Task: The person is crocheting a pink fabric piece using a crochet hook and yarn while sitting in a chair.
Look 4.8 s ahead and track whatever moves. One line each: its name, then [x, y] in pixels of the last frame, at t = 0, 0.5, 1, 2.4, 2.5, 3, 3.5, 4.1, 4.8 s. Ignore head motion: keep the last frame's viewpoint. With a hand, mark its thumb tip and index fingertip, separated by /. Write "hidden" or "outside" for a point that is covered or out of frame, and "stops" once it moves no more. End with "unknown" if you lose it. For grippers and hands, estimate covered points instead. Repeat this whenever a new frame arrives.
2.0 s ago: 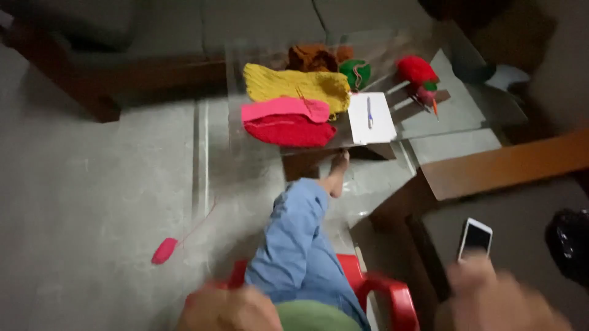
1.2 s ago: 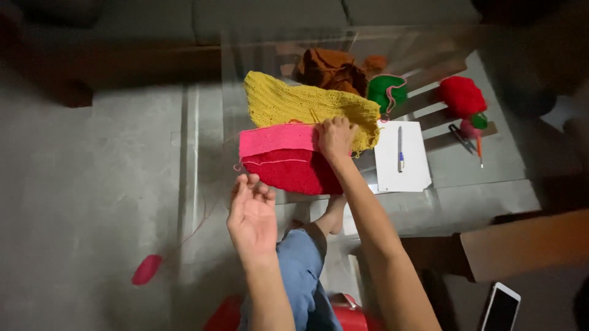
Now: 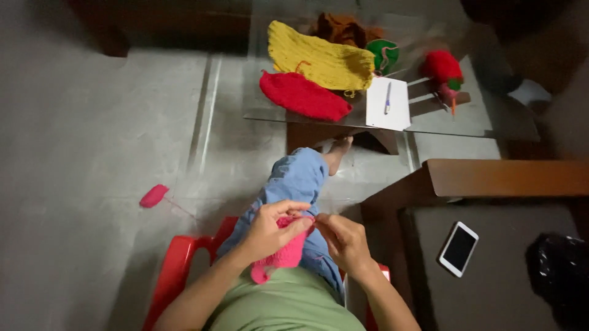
pink crocheted fabric piece: [286, 248] [319, 253] [304, 234] [331, 241] [343, 233] [354, 244] [340, 273] [339, 283] [357, 290]
gold crochet hook: [308, 217] [351, 234] [312, 208] [333, 210] [350, 207] [370, 210] [362, 215] [368, 205] [370, 210]
left hand: [309, 223]/[311, 210] [319, 216]/[321, 221] [282, 200]/[286, 203] [297, 208]/[291, 185] [307, 213]/[304, 195] [314, 197]/[319, 201] [320, 219]/[313, 186] [319, 202]/[323, 166] [317, 202]/[304, 169]
right hand: [318, 226]/[318, 219] [343, 241]/[351, 215] [459, 238]/[472, 231] [323, 208]/[317, 203] [335, 205]/[328, 202] [369, 206]/[365, 204] [371, 209]/[363, 210] [368, 202]/[360, 205] [374, 205]/[366, 207]

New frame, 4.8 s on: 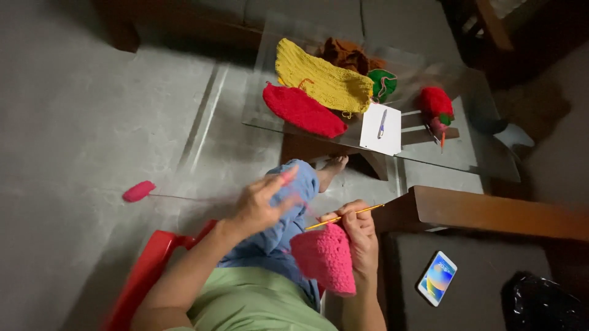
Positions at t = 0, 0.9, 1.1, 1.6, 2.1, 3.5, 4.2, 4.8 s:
pink crocheted fabric piece: [326, 257] [315, 249] [300, 245] [306, 242] [284, 245] [282, 243] [281, 253] [284, 252]
gold crochet hook: [345, 217] [355, 214] [337, 230] [350, 208] [348, 212] [313, 235] [343, 247] [354, 230]
left hand: [298, 207]/[290, 174] [317, 242]/[324, 188] [318, 223]/[319, 187] [319, 227]/[318, 195] [298, 232]/[310, 215] [301, 215]/[291, 177] [302, 236]/[307, 175] [302, 232]/[312, 191]
right hand: [349, 213]/[342, 215] [352, 212]/[348, 210] [334, 224]/[332, 214] [359, 211]/[352, 205] [351, 211]/[340, 213] [305, 235]/[305, 223] [340, 251]/[337, 243] [358, 234]/[352, 230]

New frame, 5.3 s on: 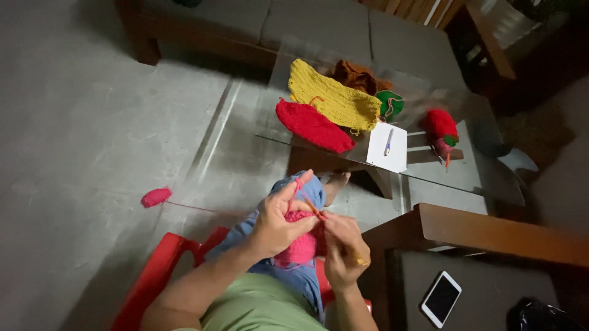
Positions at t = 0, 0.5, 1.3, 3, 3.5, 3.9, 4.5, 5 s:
pink crocheted fabric piece: [299, 245] [296, 247] [300, 251] [405, 258] [375, 251] [356, 246] [322, 237] [336, 241]
gold crochet hook: [333, 230] [351, 242] [339, 229] [451, 298] [411, 263] [388, 243] [350, 210] [364, 212]
small pink yarn ball: [156, 197] [156, 197] [156, 197] hidden [108, 202] [80, 210] [84, 238] [84, 238]
left hand: [320, 224]/[314, 175] [317, 229]/[319, 182] [320, 229]/[325, 207] [187, 173]/[193, 161] [280, 172]/[273, 170] [330, 163]/[333, 166] [319, 181]/[320, 168] [284, 221]/[299, 222]
right hand: [333, 230]/[330, 225] [345, 243]/[343, 236] [340, 229]/[336, 224] [444, 237]/[454, 224] unknown

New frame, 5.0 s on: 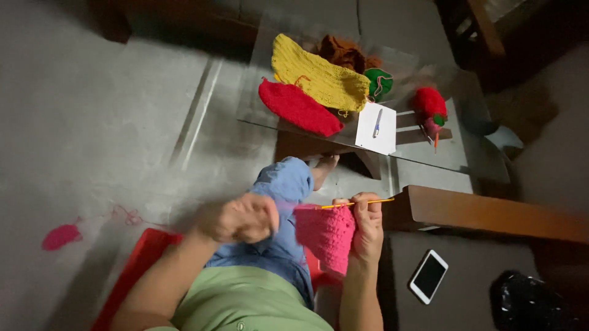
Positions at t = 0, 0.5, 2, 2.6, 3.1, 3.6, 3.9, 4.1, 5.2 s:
pink crocheted fabric piece: [327, 234] [323, 244] [299, 245] [295, 247] [280, 245] [279, 262] [277, 265] [276, 264] [279, 255]
gold crochet hook: [355, 203] [356, 212] [341, 230] [364, 244] [361, 244] [364, 241] [359, 244] [363, 241] [365, 227]
left hand: [272, 217]/[288, 218] [283, 199]/[290, 202] [321, 220]/[322, 179] [314, 224]/[321, 189] [311, 235]/[326, 195] [298, 242]/[331, 217] [298, 239]/[331, 217] [296, 241]/[332, 223] [300, 236]/[328, 215]
right hand: [360, 202]/[357, 199] [361, 210]/[357, 209] [339, 237]/[334, 226] [359, 242]/[357, 237] [357, 244]/[353, 240] [361, 244]/[357, 240] [360, 251]/[353, 246] [363, 243]/[359, 241] [368, 228]/[362, 225]

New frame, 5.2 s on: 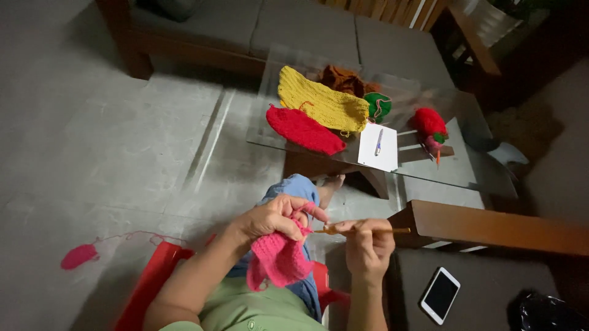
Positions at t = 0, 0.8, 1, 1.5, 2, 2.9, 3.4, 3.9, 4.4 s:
pink crocheted fabric piece: [281, 258] [300, 242] [301, 240] [317, 233] [320, 260] [310, 252] [299, 249] [298, 247] [300, 253]
gold crochet hook: [361, 231] [345, 213] [348, 223] [369, 249] [360, 228] [356, 229] [356, 222] [340, 223] [352, 223]
left hand: [300, 239]/[327, 221] [319, 222]/[322, 197] [321, 218]/[323, 194] [292, 196]/[301, 190] [290, 213]/[305, 186] [325, 234]/[308, 173] [311, 234]/[314, 180] [308, 229]/[306, 172] [315, 235]/[315, 182]
right hand: [363, 231]/[358, 229] [353, 210]/[348, 213] [335, 218]/[335, 218] [348, 230]/[354, 220] [353, 228]/[350, 225] [345, 227]/[345, 222] [346, 222]/[339, 221] [334, 222]/[328, 218] [345, 222]/[341, 219]

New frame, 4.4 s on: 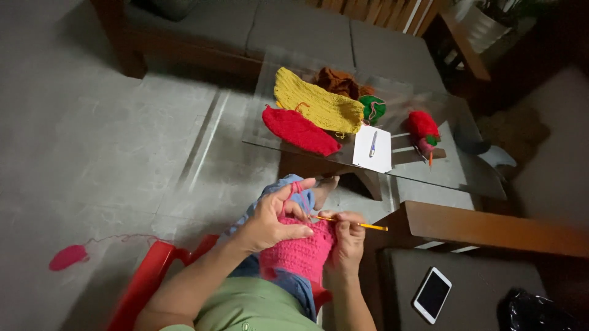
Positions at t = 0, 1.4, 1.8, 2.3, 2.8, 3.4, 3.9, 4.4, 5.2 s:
pink crocheted fabric piece: [298, 252] [285, 252] [292, 251] [300, 256] [297, 246] [289, 246] [281, 250] [283, 252] [296, 242]
gold crochet hook: [350, 222] [337, 248] [360, 248] [335, 223] [338, 215] [349, 224] [321, 245] [355, 250] [327, 231]
left hand: [313, 234]/[313, 182] [307, 233]/[312, 187] [307, 235]/[311, 187] [315, 236]/[316, 182] [301, 224]/[308, 175] [299, 228]/[307, 181] [305, 226]/[305, 183] [304, 235]/[312, 194] [305, 220]/[294, 171]
right hand: [342, 222]/[339, 218] [324, 240]/[318, 235] [345, 241]/[344, 234] [332, 223]/[329, 222] [332, 213]/[328, 212] [333, 222]/[327, 223] [310, 232]/[311, 228] [341, 247]/[339, 241] [317, 227]/[314, 219]

